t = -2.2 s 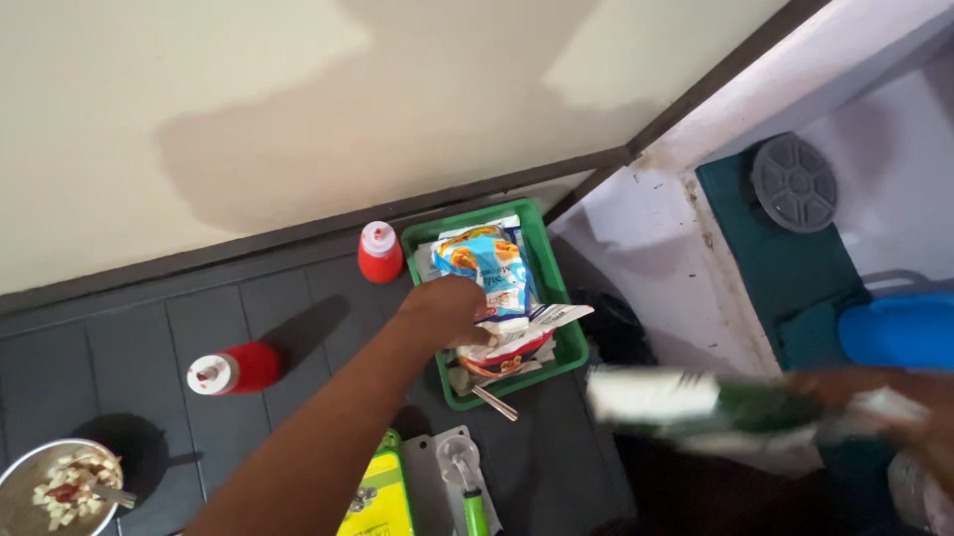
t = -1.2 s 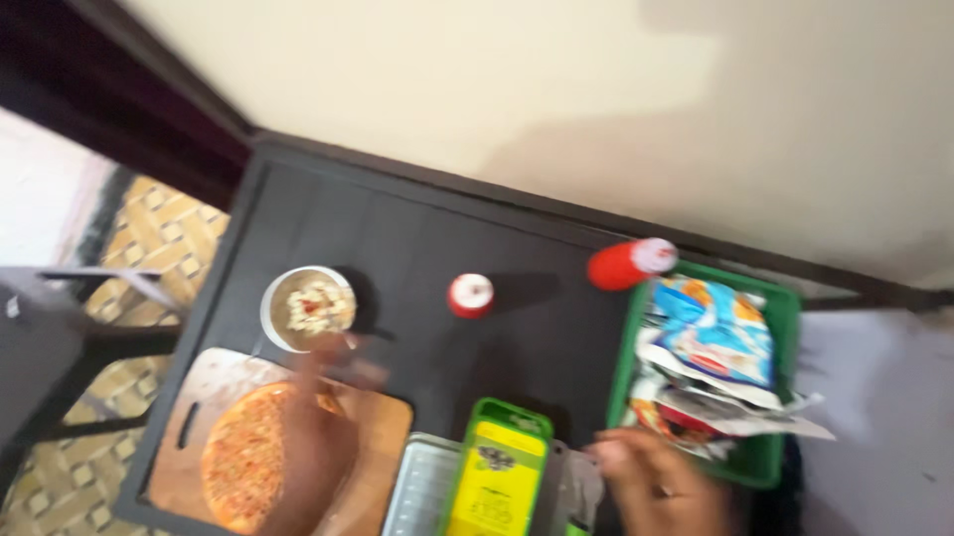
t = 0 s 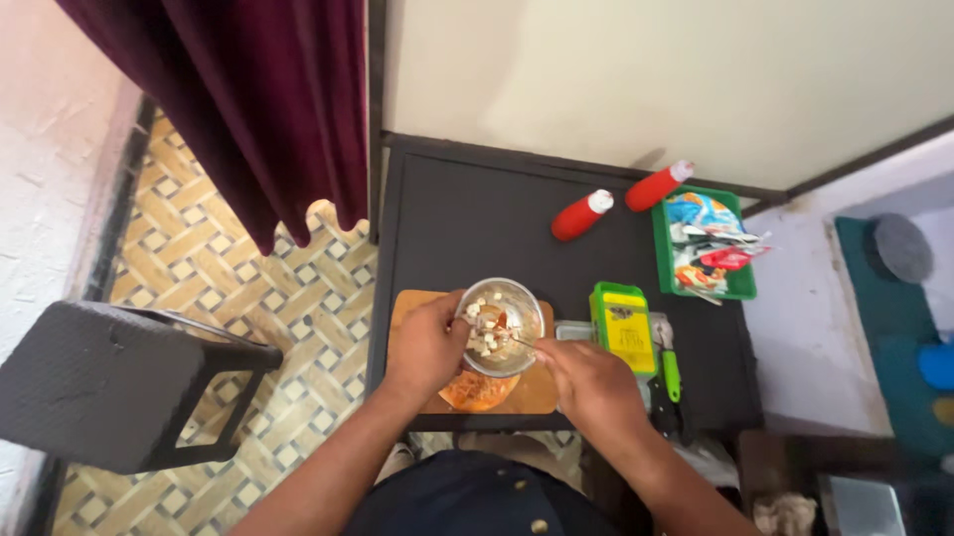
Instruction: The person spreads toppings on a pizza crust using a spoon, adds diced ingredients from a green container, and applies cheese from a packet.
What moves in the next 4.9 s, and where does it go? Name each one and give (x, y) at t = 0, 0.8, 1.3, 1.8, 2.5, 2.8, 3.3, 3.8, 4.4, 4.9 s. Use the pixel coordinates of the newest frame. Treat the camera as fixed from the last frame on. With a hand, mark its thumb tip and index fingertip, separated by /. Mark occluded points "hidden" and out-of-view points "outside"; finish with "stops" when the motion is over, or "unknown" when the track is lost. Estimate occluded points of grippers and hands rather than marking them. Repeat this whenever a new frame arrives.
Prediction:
steel bowl: (499, 326) (487, 333) (500, 342) (500, 339) (491, 322) (499, 331) (492, 326) (502, 331) (531, 334) (552, 360)
metal spoon: (516, 338) (515, 346) (522, 364) (528, 345) (516, 344) (520, 343) (520, 353) (520, 364) (571, 352) (580, 377)
left hand: (464, 324)/(477, 303) (455, 320)/(471, 308) (464, 330)/(482, 309) (461, 329)/(478, 300) (455, 317)/(472, 294) (464, 321)/(479, 295) (456, 318)/(475, 298) (465, 324)/(479, 298) (496, 331)/(507, 306) (521, 371)/(520, 335)
right hand: (548, 362)/(538, 347) (539, 360)/(535, 359) (563, 387)/(544, 366) (565, 373)/(548, 345) (548, 369)/(538, 350) (552, 371)/(536, 349) (541, 374)/(535, 362) (560, 381)/(541, 359) (594, 362)/(587, 351) (612, 381)/(594, 368)

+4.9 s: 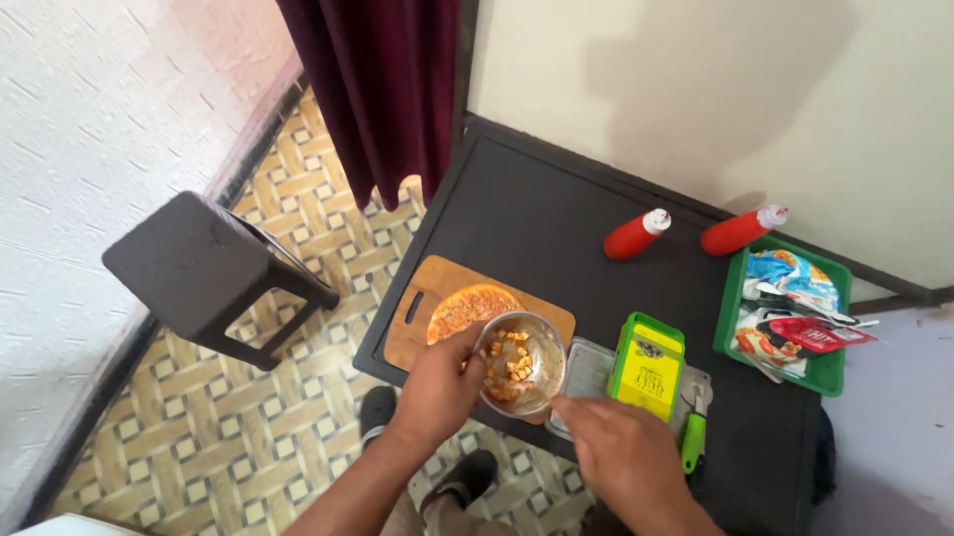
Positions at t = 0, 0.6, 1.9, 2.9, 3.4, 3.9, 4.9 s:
steel bowl: (519, 363) (485, 347) (378, 370) (388, 390) (388, 392) stops
metal spoon: (538, 392) (518, 385) (518, 358) (478, 392) (510, 410) (495, 414) (517, 375)
left hand: (477, 360)/(495, 324) (449, 343)/(461, 318) (343, 384)/(342, 359) (351, 399)/(351, 377) (353, 404)/(353, 379) (354, 402)/(353, 379) (345, 406)/(346, 380)
right hand: (581, 415)/(564, 391) (548, 390)/(535, 394) (539, 386)/(537, 372) (509, 422)/(498, 398) (541, 440)/(530, 420) (531, 443)/(518, 423) (542, 407)/(534, 386)

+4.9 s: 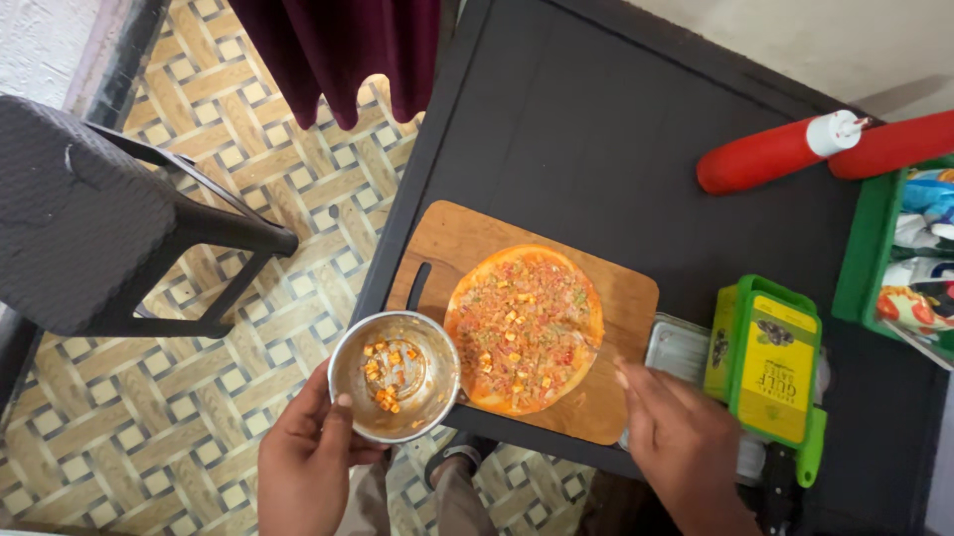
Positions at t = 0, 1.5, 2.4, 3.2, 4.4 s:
steel bowl: (394, 377) (389, 378) (381, 377) (383, 382) (532, 322)
metal spoon: (590, 344) (539, 299) (539, 326) (558, 328) (569, 367)
left hand: (345, 402)/(341, 361) (339, 402)/(336, 363) (328, 404)/(325, 363) (332, 407)/(327, 368) (476, 320)/(493, 275)
right hand: (632, 388)/(621, 362) (589, 325)/(568, 306) (582, 354)/(561, 330) (598, 358)/(582, 336) (613, 387)/(592, 380)

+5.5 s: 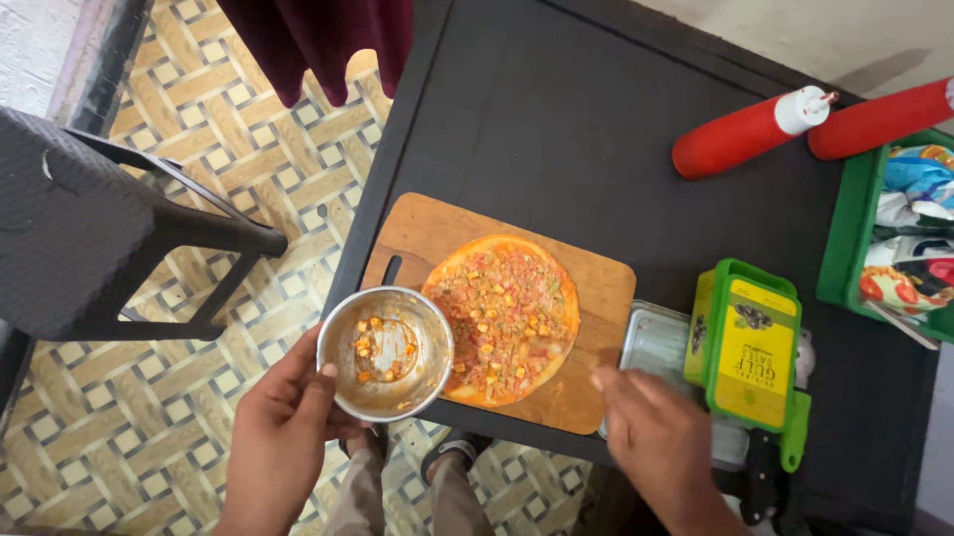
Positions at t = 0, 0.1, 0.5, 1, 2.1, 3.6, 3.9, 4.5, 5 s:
steel bowl: (385, 354) (385, 360) (381, 357) (417, 337) (368, 281) (395, 351) (455, 356) (369, 315) (335, 355)
metal spoon: (571, 353) (572, 377) (598, 341) (607, 360) (589, 297) (601, 285) (490, 328) (607, 310) (574, 300)
left hand: (329, 373)/(332, 332) (326, 376)/(329, 335) (327, 375)/(329, 332) (367, 345)/(375, 292) (303, 309)/(311, 265) (336, 369)/(344, 310) (401, 350)/(425, 304) (307, 336)/(316, 288) (271, 379)/(281, 338)
right hand: (616, 393)/(601, 374) (618, 409)/(606, 390) (641, 380)/(630, 358) (646, 391)/(637, 367) (620, 338)/(620, 316) (642, 313)/(636, 297) (530, 356)/(525, 336) (636, 345)/(630, 327) (617, 333)/(600, 309)

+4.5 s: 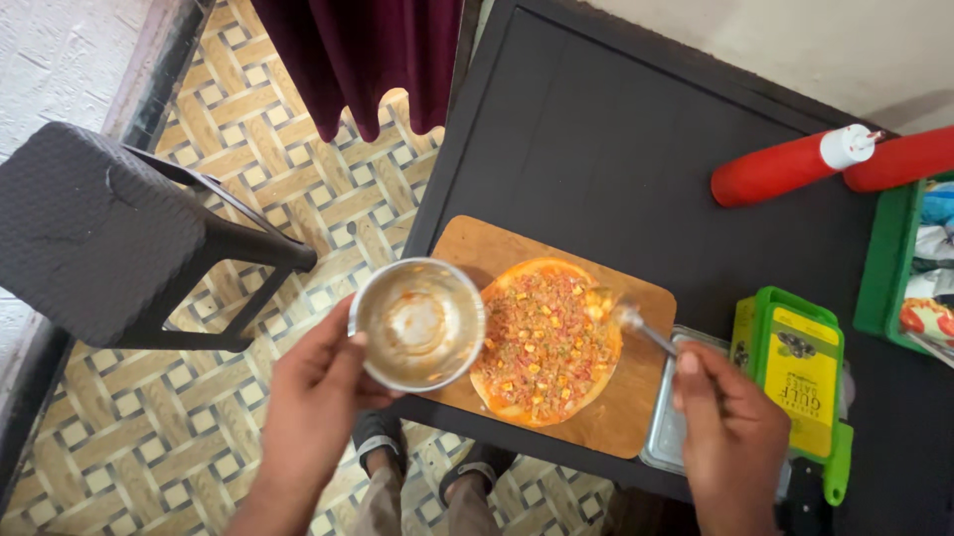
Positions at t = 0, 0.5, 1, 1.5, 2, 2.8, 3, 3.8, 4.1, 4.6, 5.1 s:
steel bowl: (417, 325) (377, 362) (386, 373) (382, 376) (383, 379) (378, 375) (369, 377) (350, 381) (362, 383) (382, 387) (388, 387)
metal spoon: (647, 331) (619, 321) (614, 296) (629, 319) (624, 299) (698, 413) (620, 402) (647, 394) (630, 410) (629, 402) (614, 380)
left hand: (360, 341)/(368, 296) (320, 381)/(329, 343) (333, 383)/(334, 351) (329, 389)/(329, 355) (330, 391)/(328, 356) (314, 387)/(315, 350) (298, 387)/(308, 349) (287, 400)/(299, 357) (301, 392)/(308, 358) (319, 397)/(323, 361) (326, 399)/(327, 363)
right hand: (677, 366)/(668, 348) (657, 353)/(641, 330) (649, 328)/(634, 299) (668, 356)/(650, 327) (655, 325)/(649, 306) (742, 443)/(743, 427) (662, 434)/(656, 417) (678, 423)/(675, 406) (668, 445)/(666, 425) (673, 439)/(672, 419) (665, 418)/(655, 392)

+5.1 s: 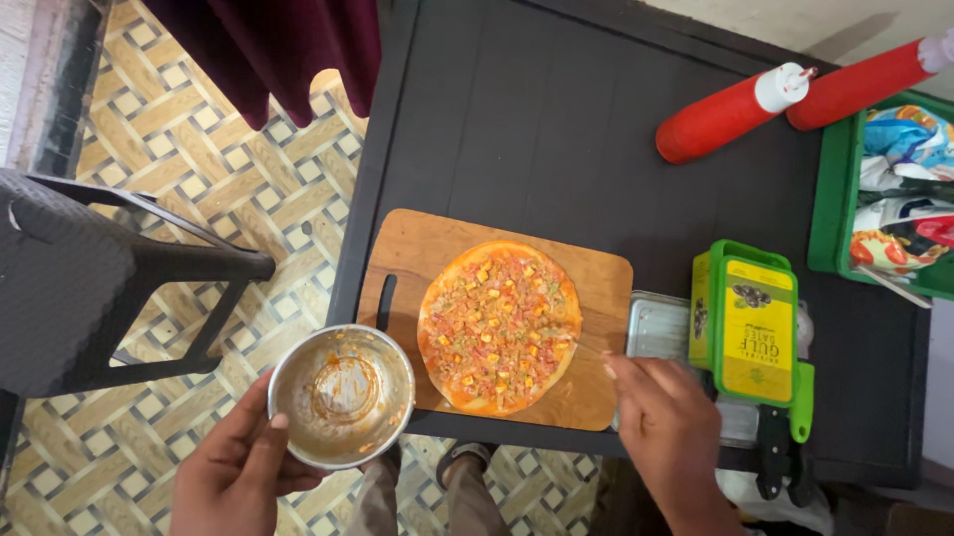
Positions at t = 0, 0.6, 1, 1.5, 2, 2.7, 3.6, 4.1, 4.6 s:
steel bowl: (341, 396) (356, 376) (361, 374) (324, 324) (305, 278) (443, 224) (646, 196) stops
metal spoon: (581, 344) (592, 314) (537, 276) (536, 285) (502, 321) (502, 261) (640, 160) stops
red and white packet: (903, 240) (903, 240) (903, 240) (903, 240) (903, 240) (903, 240) (942, 231) outside (666, 375)
left hand: (280, 417)/(279, 379) (288, 405)/(283, 364) (297, 409)/(287, 364) (276, 355)/(270, 323) (269, 318)/(271, 286) (385, 255)/(397, 208) (608, 292)/(590, 250) outside (700, 445)/(666, 357)
right hand: (624, 381)/(611, 357) (647, 340)/(637, 320) (590, 296)/(576, 278) (559, 298)/(547, 276) (532, 334)/(515, 306) (554, 283)/(538, 244) outside outside (664, 306)/(642, 329)

